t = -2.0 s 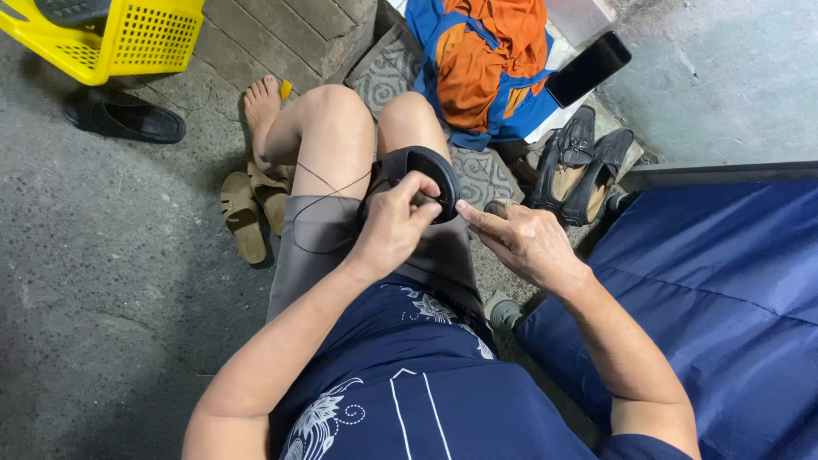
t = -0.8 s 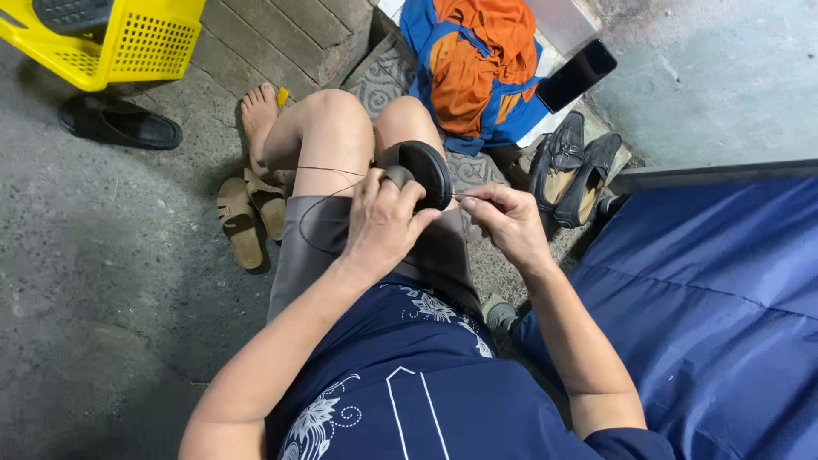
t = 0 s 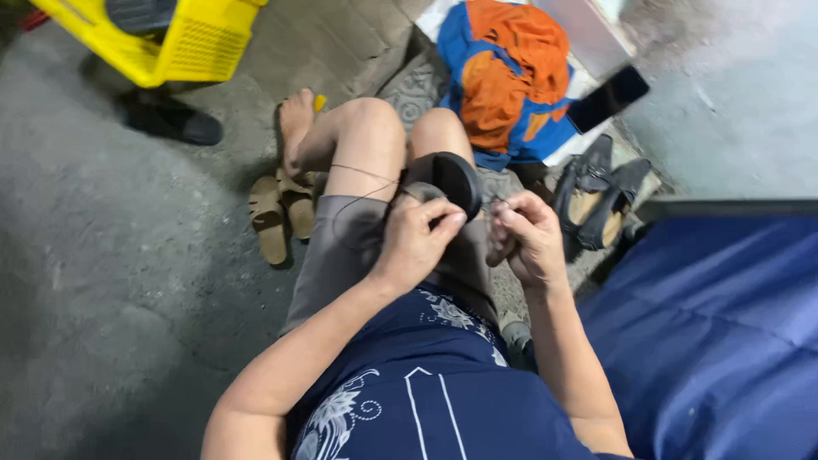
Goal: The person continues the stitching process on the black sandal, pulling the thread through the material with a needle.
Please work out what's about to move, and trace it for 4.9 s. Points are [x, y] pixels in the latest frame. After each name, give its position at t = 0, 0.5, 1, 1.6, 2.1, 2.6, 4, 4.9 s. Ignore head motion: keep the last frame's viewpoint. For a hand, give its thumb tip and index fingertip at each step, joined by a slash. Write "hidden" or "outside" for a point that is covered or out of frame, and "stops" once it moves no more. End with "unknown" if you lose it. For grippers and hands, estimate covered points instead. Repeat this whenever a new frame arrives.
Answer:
black cross-strap sandal: [441, 187] [430, 189] [442, 185] [447, 184] [444, 187] [435, 189] [455, 199] [454, 205]
wooden-handled stitching awl: [498, 243] [515, 264] [510, 236] [505, 208] [504, 206] [490, 221] hidden [493, 236]
long black thread: [373, 189] [368, 177] [377, 178] [375, 179] [448, 190] [364, 190] [375, 222] [355, 180]
left hand: [463, 216]/[464, 214] [478, 217]/[476, 214] [441, 219]/[445, 220] [461, 202]/[457, 194] [427, 188]/[430, 191] [444, 206]/[441, 210] [433, 236]/[434, 241] [459, 193]/[468, 173]

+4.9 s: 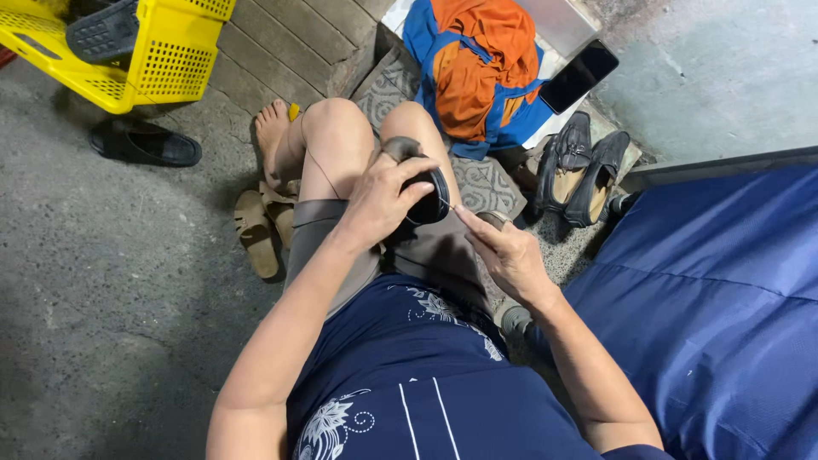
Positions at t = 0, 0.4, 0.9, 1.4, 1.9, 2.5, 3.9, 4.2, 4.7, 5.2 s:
black cross-strap sandal: [418, 192] [423, 189] [426, 190] [431, 190] [425, 190] [427, 190] [417, 194] [419, 193] [433, 173] [412, 172]
wooden-handled stitching awl: [470, 221] [474, 220] [481, 221] [487, 222] [485, 218] [486, 220] [494, 233] [494, 233] [506, 221] [511, 224]
long black thread: [322, 179] [322, 179] [322, 179] [322, 179] [322, 179] [322, 179] [348, 203] [348, 201] [347, 180] [347, 180]
left hand: [432, 182]/[439, 160] [444, 182]/[443, 165] [449, 184]/[450, 166] [453, 188]/[453, 169] [455, 191]/[454, 172] [451, 191]/[452, 169] [458, 272]/[461, 277] [446, 247]/[448, 251] [465, 191]/[467, 172] [475, 195]/[478, 177]
right hand: [464, 234]/[456, 207] [478, 237]/[465, 211] [491, 236]/[472, 210] [495, 239]/[475, 210] [494, 230]/[467, 206] [490, 235]/[473, 214] [500, 248]/[485, 227] [493, 247]/[482, 226] [504, 230]/[495, 213] [503, 233]/[497, 217]

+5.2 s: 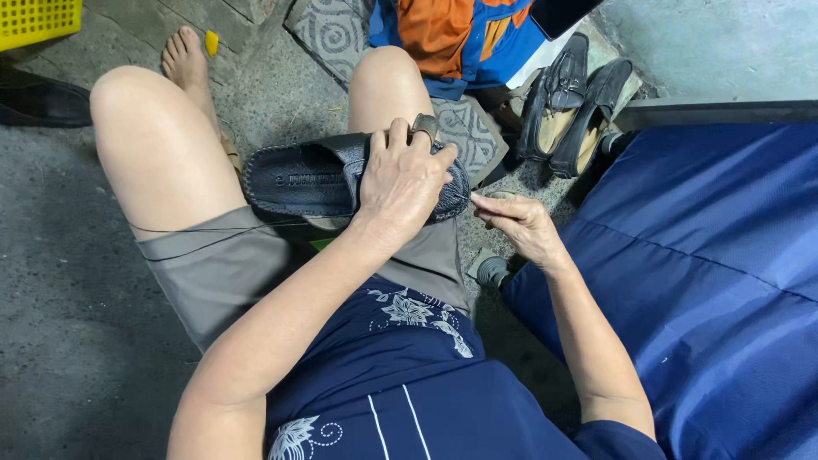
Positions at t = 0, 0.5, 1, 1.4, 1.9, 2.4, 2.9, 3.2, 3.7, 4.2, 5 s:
black cross-strap sandal: [358, 179] [389, 187] [367, 193] [368, 192] [367, 198] [369, 195] [372, 195] [376, 202] [366, 199] [363, 197] [358, 203]
wooden-handled stitching awl: [489, 206] [473, 218] [459, 216] [455, 222] [456, 221] [452, 230] [510, 227] [471, 234] [465, 241] [447, 230] hidden
long black thread: [236, 231] [236, 231] [255, 240] [271, 234] [263, 248] [276, 234] [282, 231] [388, 236] [431, 243] [364, 209] [353, 221]
left hand: [447, 177]/[450, 153] [428, 193]/[426, 159] [424, 228]/[415, 225] [400, 274]/[401, 274] [413, 220]/[422, 212] [402, 239]/[398, 222] [419, 209]/[417, 196] [364, 189]/[368, 188] [408, 233]/[390, 211] [423, 231]/[394, 226] [418, 235]/[413, 233]
right hand: [480, 216]/[473, 197] [476, 228]/[463, 208] [469, 229]/[443, 207] [465, 235]/[435, 210] [466, 236]/[436, 212] [460, 242]/[433, 220] [517, 238]/[491, 203] [438, 246]/[441, 195] [443, 219]/[446, 213] [435, 180]/[432, 192] [424, 233]/[417, 225]

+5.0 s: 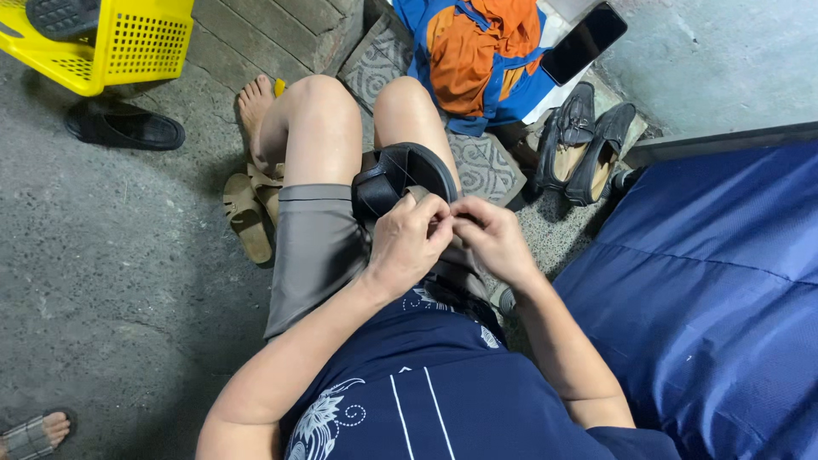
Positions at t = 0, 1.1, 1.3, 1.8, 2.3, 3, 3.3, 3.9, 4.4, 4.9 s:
black cross-strap sandal: [403, 183] [407, 184] [406, 180] [403, 179] [401, 181] [405, 187] [405, 187] [405, 187] [420, 186] [421, 186]
wooden-handled stitching awl: hidden [486, 214] [485, 206] [475, 208] [471, 213] [534, 196] [514, 209] [475, 234] [471, 216] [480, 215]
long black thread: [404, 175] [459, 201] [453, 207] [405, 185] [446, 201] [417, 207] [422, 184] [324, 211] [308, 204] [308, 204]
left hand: [449, 219]/[445, 217] [417, 208]/[433, 189] [430, 208]/[434, 191] [355, 170]/[352, 180] [432, 209]/[429, 213] [324, 244]/[326, 251] [401, 233]/[407, 197] [179, 210]/[176, 188] [441, 174]/[450, 159] [445, 182]/[450, 166]
right hand: [454, 220]/[448, 212] [460, 205]/[462, 202] [464, 193]/[467, 194] [452, 190]/[452, 191] [450, 201]/[450, 201] [520, 167]/[514, 164] [458, 171]/[449, 160] [463, 233]/[470, 206] [473, 231]/[465, 205] [493, 234]/[470, 204]

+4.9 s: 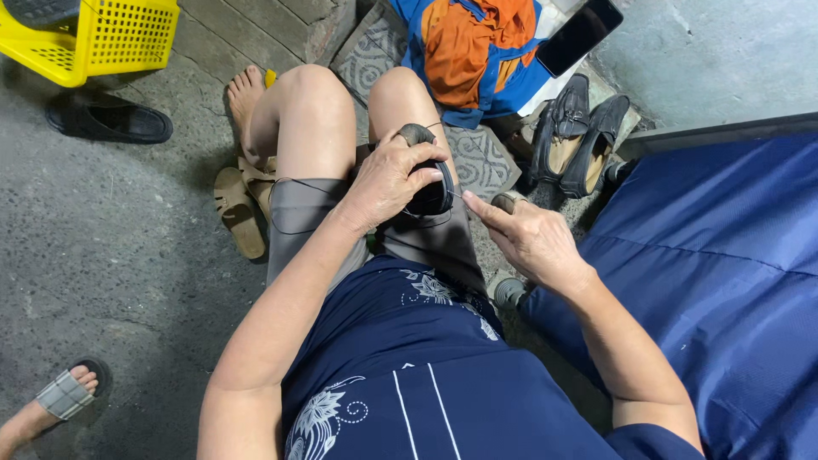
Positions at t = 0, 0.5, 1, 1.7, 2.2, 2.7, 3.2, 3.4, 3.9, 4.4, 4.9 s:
black cross-strap sandal: [418, 179] [417, 178] [411, 177] [404, 176] [405, 175] [408, 182] [402, 184] stops
wooden-handled stitching awl: [478, 208] [485, 211] [480, 205] [477, 200] [478, 203] [489, 205] [479, 215] [476, 215] [531, 208] [483, 217] [469, 218]
long black thread: [300, 201] [300, 201] [300, 201] [300, 201] [317, 196] [346, 202] [326, 202] [327, 200] [337, 165] [361, 172] [328, 149]
left hand: [442, 175]/[447, 158] [446, 179]/[450, 163] [449, 180]/[449, 167] [464, 221]/[434, 214] [445, 214]/[441, 219] [439, 257]/[441, 256] [431, 210]/[440, 199] [431, 223]/[431, 208] [432, 193]/[432, 188] [291, 145]/[287, 111] [447, 222]/[430, 215]
right hand: [491, 227]/[468, 197] [502, 227]/[471, 195] [497, 215]/[463, 194] [480, 213]/[461, 193] [486, 219]/[462, 195] [494, 220]/[472, 198] [483, 232]/[461, 206] [482, 232]/[459, 208] [537, 230]/[510, 180] [465, 202]/[465, 200] [461, 177]/[451, 167]

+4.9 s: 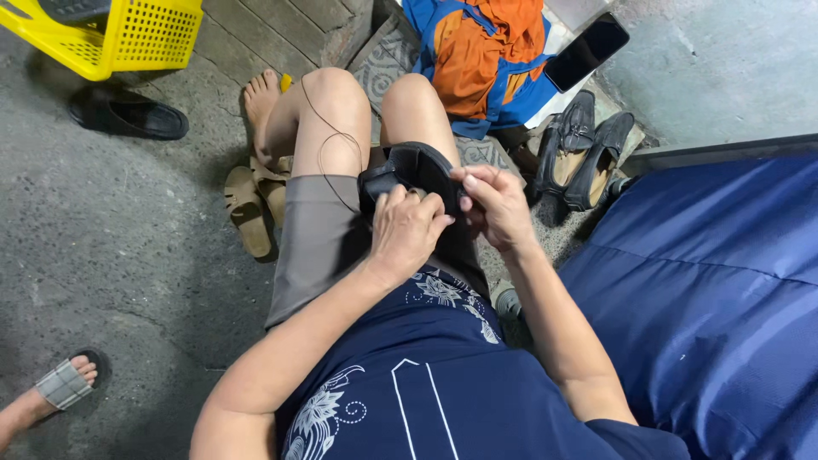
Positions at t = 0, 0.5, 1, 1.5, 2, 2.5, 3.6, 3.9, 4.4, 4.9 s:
wooden-handled stitching awl: [473, 220] [501, 224] [626, 204] [758, 183] [488, 204] [485, 206] [540, 196] [513, 212] [476, 234] [476, 219]
long black thread: [340, 147] [350, 147] [352, 144] [380, 168] [357, 143] [362, 158] [429, 195] [431, 121] [329, 197] [316, 192]
left hand: [452, 223]/[435, 216] [438, 215]/[435, 220] [454, 207]/[452, 201] [419, 203]/[412, 211] [442, 206]/[437, 188] [345, 180]/[353, 183] [299, 242]/[294, 248] [435, 233]/[442, 228] [241, 165]/[232, 146] [441, 183]/[445, 167]
right hand: [467, 180]/[457, 170] [501, 181]/[496, 178] [443, 220]/[440, 191] [799, 140]/[795, 132] [456, 195]/[457, 192] [461, 189]/[458, 189] [521, 176]/[516, 172] [429, 233]/[426, 229] [473, 234]/[482, 204] [472, 237]/[462, 206]

